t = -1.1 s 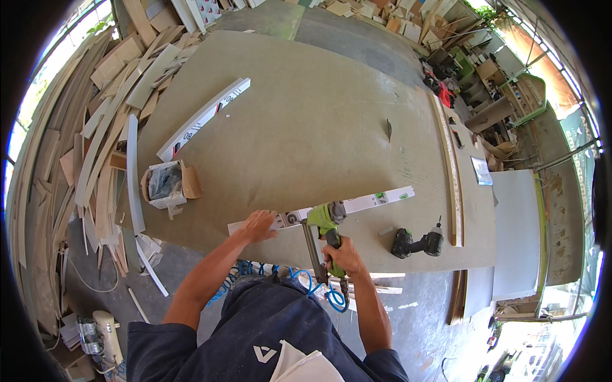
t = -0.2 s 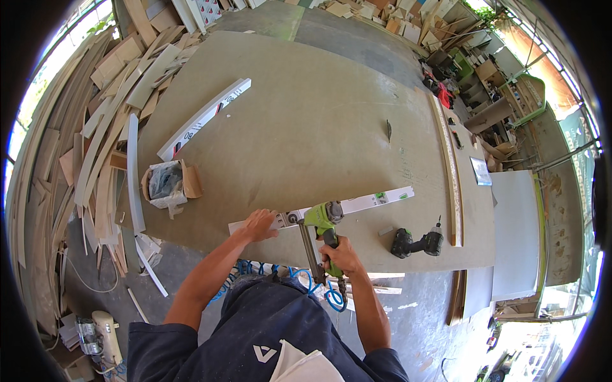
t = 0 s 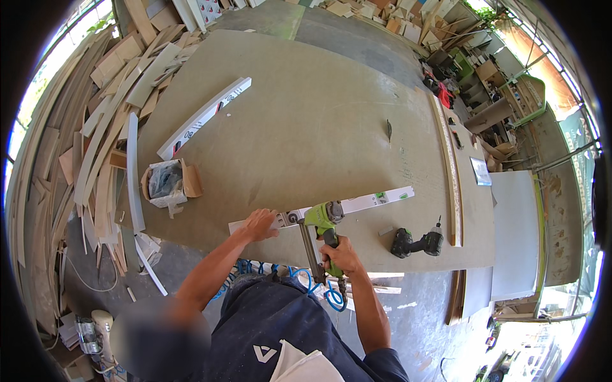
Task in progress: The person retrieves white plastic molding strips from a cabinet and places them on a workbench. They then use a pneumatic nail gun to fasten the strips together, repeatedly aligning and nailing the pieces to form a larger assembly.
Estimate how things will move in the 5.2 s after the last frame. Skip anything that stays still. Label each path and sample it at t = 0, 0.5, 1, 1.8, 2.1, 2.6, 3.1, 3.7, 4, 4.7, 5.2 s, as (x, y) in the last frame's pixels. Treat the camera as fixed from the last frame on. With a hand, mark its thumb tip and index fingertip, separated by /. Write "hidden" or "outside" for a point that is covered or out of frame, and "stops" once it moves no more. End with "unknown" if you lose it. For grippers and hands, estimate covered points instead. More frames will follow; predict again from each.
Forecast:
green pneumatic nail gun: (321, 229) (313, 231) (297, 233) (292, 232) (291, 232) (269, 234) (263, 235) (261, 235) (262, 235) (264, 238) (308, 228)
left hand: (276, 233)/(273, 216) (241, 240)/(242, 224) (242, 240)/(241, 222) (242, 240)/(242, 223) (242, 240)/(243, 223) (239, 242)/(235, 222) (240, 241)/(235, 223) (239, 242)/(235, 222) stops
right hand: (321, 248)/(319, 241) (313, 251)/(310, 244) (299, 254)/(297, 245) (295, 253)/(293, 248) (295, 254)/(294, 248) (277, 255)/(275, 249) (270, 257)/(269, 250) (269, 256)/(268, 251) (269, 256)/(268, 252) (273, 258)/(272, 253) (307, 248)/(309, 248)

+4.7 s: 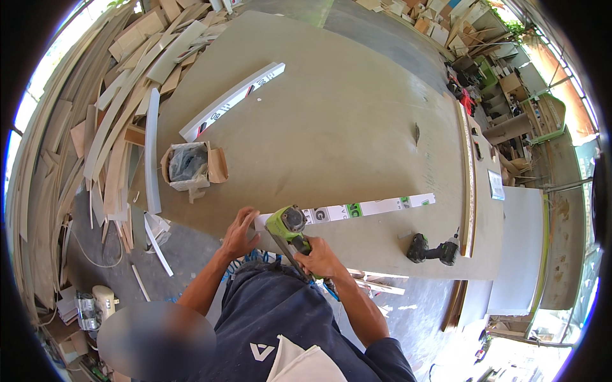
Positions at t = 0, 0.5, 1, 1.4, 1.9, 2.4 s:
green pneumatic nail gun: (290, 232) (335, 227) (386, 232) (399, 260) (406, 261) (388, 268)
left hand: (258, 235)/(257, 212) (261, 235)/(256, 209) (342, 271)/(342, 230) (351, 271)/(356, 248) (343, 271)/(333, 273) (302, 302)/(291, 302)
right hand: (297, 254)/(295, 247) (332, 246)/(334, 247) (373, 244)/(373, 231) (386, 266)/(388, 249) (392, 269)/(393, 252) (381, 278)/(381, 256)

